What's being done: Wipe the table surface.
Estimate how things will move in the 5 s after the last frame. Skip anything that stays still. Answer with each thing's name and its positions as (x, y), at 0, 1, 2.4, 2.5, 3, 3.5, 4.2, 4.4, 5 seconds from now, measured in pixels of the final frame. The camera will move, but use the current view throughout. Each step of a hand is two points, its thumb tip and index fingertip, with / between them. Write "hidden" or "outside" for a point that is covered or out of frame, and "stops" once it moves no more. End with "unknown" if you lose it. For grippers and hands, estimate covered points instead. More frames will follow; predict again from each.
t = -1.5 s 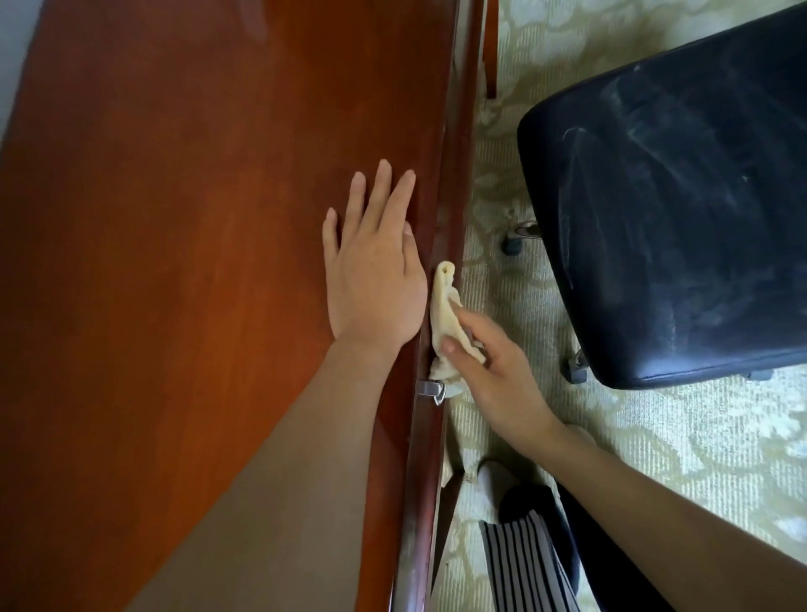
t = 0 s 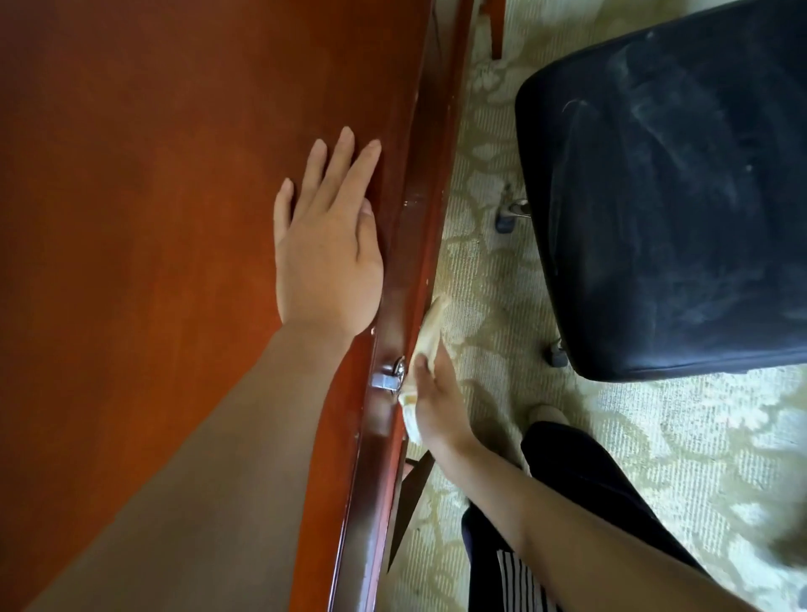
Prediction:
pale yellow cloth: (422, 363) (446, 212) (452, 108) (448, 106) (404, 180) outside outside outside outside
left hand: (352, 201)/(364, 135) (357, 201)/(366, 137) (358, 201)/(367, 142) (357, 201)/(369, 142) (360, 202)/(369, 141) (366, 86)/(375, 55) outside outside outside
right hand: (415, 349)/(433, 323) (438, 212)/(449, 170) (450, 67)/(448, 38) (448, 70)/(445, 36) (395, 196)/(389, 137) (425, 10)/outside outside outside outside

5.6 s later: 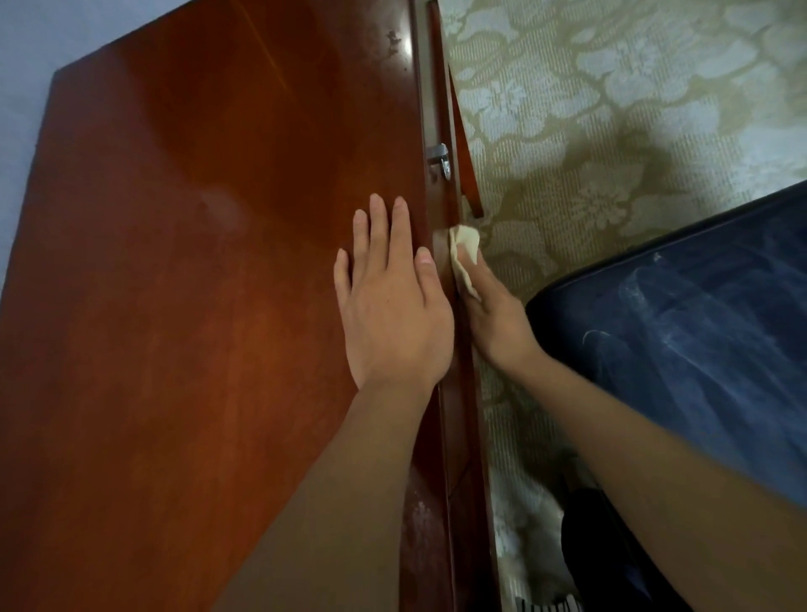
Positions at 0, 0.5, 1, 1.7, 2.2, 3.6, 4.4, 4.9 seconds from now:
pale yellow cloth: (465, 261) (491, 486) (472, 310) (464, 278) (446, 209) (399, 3) outside (442, 47)
left hand: (415, 246)/(393, 193) (413, 246)/(392, 194) (415, 248)/(392, 193) (416, 248)/(393, 193) (421, 248)/(397, 191) (391, 81)/(381, 63) outside outside
right hand: (463, 289)/(463, 239) (479, 512)/(477, 459) (465, 331)/(463, 292) (455, 293)/(451, 255) (437, 215)/(428, 174) (401, 21)/outside outside (436, 50)/(437, 40)

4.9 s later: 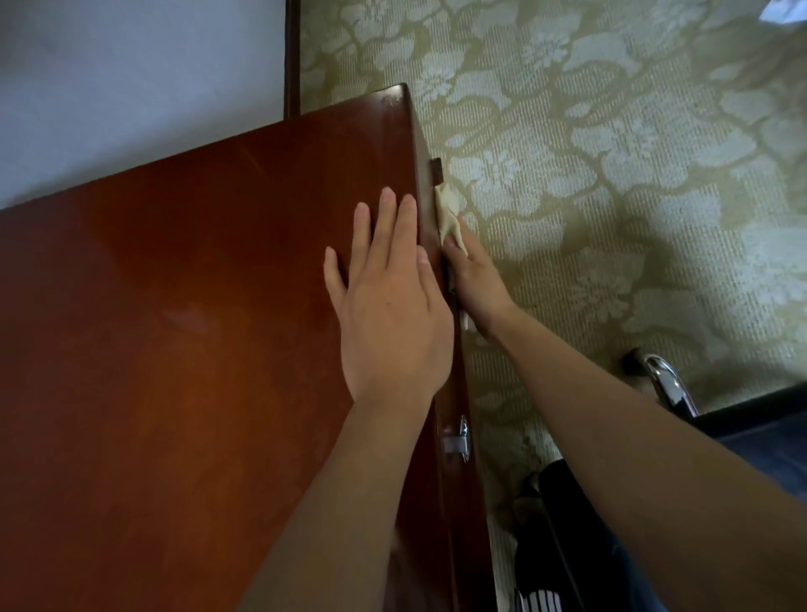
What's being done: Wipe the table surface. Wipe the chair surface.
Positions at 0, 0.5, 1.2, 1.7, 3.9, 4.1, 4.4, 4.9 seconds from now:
pale yellow cloth: (450, 225) (465, 344) (452, 261) (434, 137) outside outside outside hidden
left hand: (416, 246)/(404, 191) (410, 245)/(401, 190) (416, 253)/(406, 194) (418, 253)/(409, 194) outside outside outside unknown
right hand: (445, 235)/(443, 210) (458, 359)/(461, 320) (446, 264)/(440, 231) (426, 141)/(419, 126) unknown

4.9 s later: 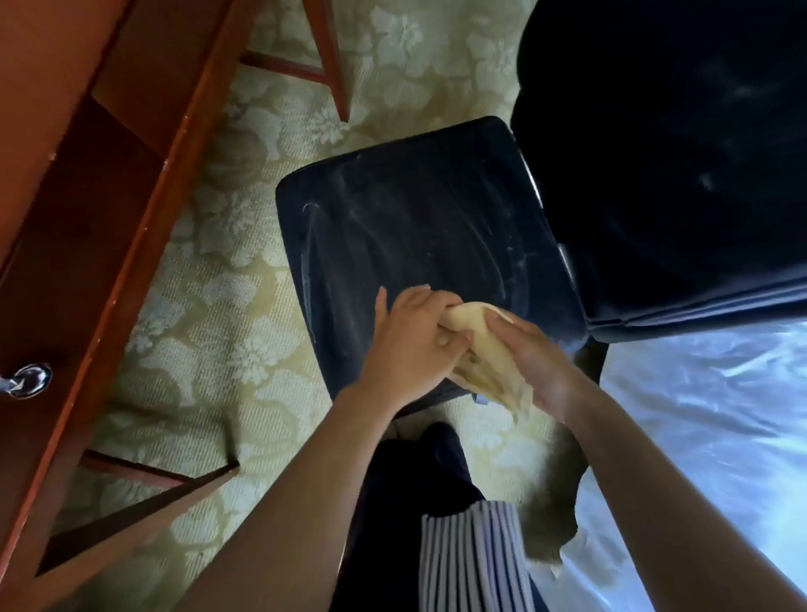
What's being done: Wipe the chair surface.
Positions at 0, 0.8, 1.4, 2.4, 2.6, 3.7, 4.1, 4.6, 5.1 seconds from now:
pale yellow cloth: (488, 357) (499, 403) (487, 433) (442, 334) (417, 350) (535, 317) (499, 344) (487, 358) (517, 345)
black leather swivel chair: (422, 252) (422, 252) (422, 252) (436, 279) (437, 278) (430, 289) (418, 289) (412, 291) (423, 287)
left hand: (470, 327)/(466, 302) (504, 316)/(518, 321) (464, 415)/(463, 366) (337, 339)/(315, 320) (347, 354)/(341, 337) (338, 354)/(344, 336) (337, 348)/(355, 346) (338, 357)/(352, 345) (340, 347)/(356, 346)
right hand: (482, 314)/(456, 316) (588, 355)/(496, 367) (499, 425)/(473, 407) (426, 354)/(427, 312) (404, 377)/(395, 328) (527, 329)/(540, 315) (481, 360)/(482, 331) (489, 379)/(485, 353) (496, 356)/(504, 331)

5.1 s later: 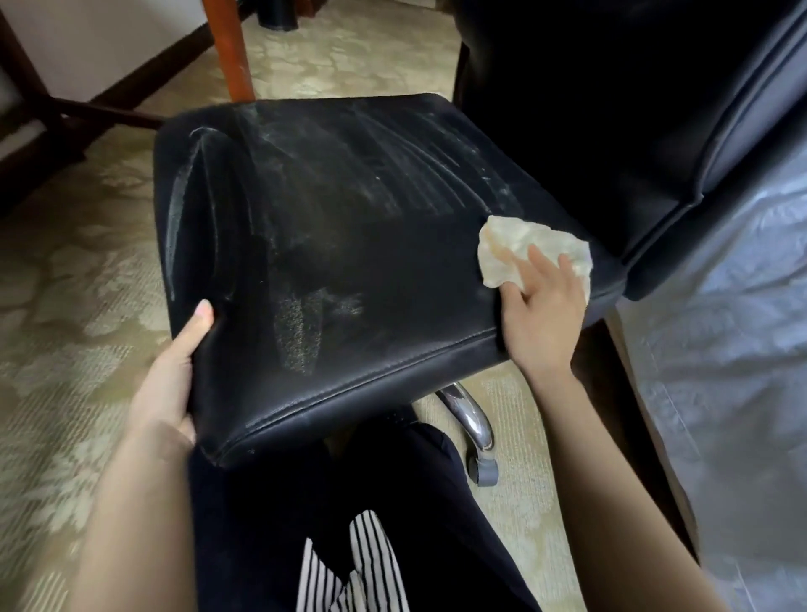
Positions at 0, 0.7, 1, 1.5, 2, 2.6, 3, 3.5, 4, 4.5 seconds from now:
pale yellow cloth: (532, 256) (215, 255) (182, 214) (282, 325) (323, 361) (135, 379) (163, 378) (386, 354) (197, 320) (134, 329)
black leather swivel chair: (366, 240) (376, 218) (367, 217) (375, 232) (382, 232) (365, 223) (371, 226) (372, 231) (356, 220) (351, 232)
left hand: (218, 303)/(256, 314) (172, 285)/(212, 309) (146, 350)/(189, 344) (150, 392)/(189, 367) (157, 386)/(208, 372) (102, 443)/(181, 393) (76, 435)/(179, 391) (119, 403)/(185, 397) (122, 413)/(191, 391) (93, 443)/(170, 407)
right hand: (506, 283)/(503, 253) (221, 274)/(189, 279) (167, 242)/(151, 284) (309, 365)/(245, 343) (360, 397)/(301, 392) (152, 442)/(162, 429) (212, 421)/(189, 415) (392, 398)/(351, 369) (212, 339)/(165, 341) (99, 409)/(109, 388)

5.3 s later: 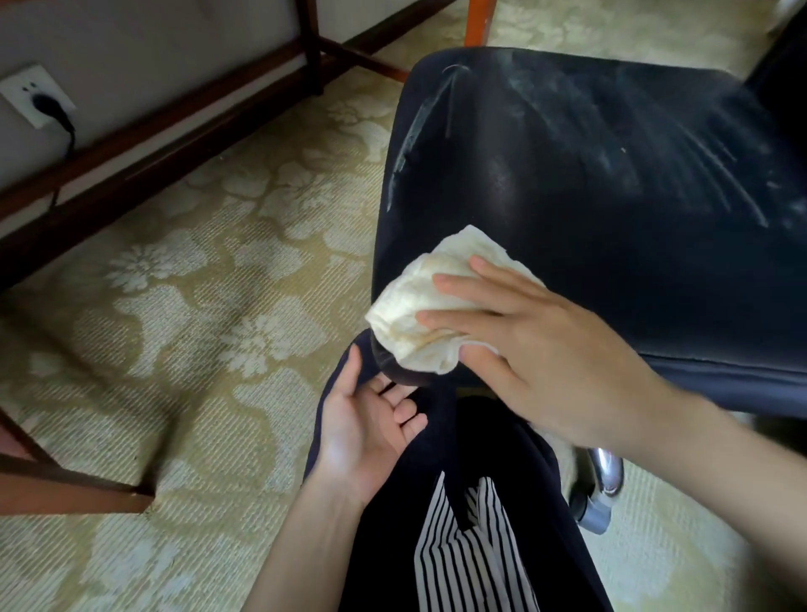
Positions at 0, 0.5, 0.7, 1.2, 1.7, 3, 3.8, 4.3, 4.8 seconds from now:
pale yellow cloth: (444, 298) (406, 203) (401, 195) (445, 278) (418, 238) (407, 233) (444, 242) (378, 200) (351, 152)
black leather swivel chair: (605, 208) (592, 193) (594, 195) (617, 214) (604, 216) (621, 238) (624, 221) (592, 199) (581, 185)
left hand: (364, 342)/(416, 361) (397, 352)/(418, 378) (400, 364)/(424, 388) (450, 352)/(453, 332) (517, 403)/(498, 369) (525, 370)/(497, 336) (475, 304)/(449, 274) (487, 320)/(460, 281) (485, 317)/(458, 285)
right hand: (459, 343)/(412, 320) (394, 217)/(378, 245) (382, 225)/(393, 241) (459, 310)/(420, 314) (411, 263)/(401, 277) (396, 270)/(388, 265) (461, 279)/(417, 261) (366, 234)/(354, 236) (338, 184)/(323, 181)

